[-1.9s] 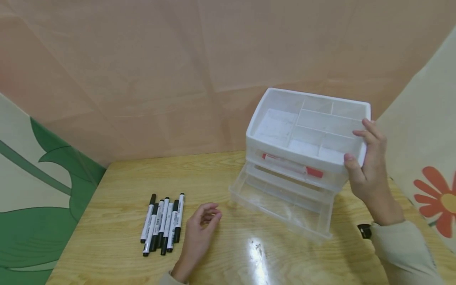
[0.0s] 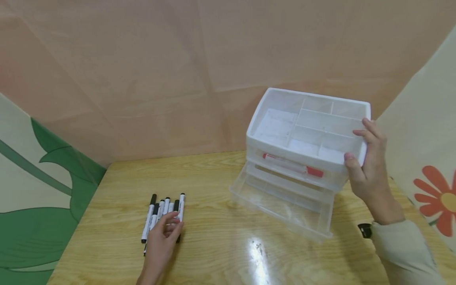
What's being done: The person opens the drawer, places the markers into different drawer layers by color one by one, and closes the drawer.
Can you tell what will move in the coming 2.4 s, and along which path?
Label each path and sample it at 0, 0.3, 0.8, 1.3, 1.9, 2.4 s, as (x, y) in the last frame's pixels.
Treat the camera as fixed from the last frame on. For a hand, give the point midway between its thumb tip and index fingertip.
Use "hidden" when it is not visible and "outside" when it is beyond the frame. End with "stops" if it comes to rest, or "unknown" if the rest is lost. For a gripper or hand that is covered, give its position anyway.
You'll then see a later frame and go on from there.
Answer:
black-capped white marker: (180, 215) (180, 215) (180, 215) (180, 216) (189, 215) (191, 216)
left hand: (190, 218) (188, 221) (187, 225) (188, 227) (193, 230) (195, 231)

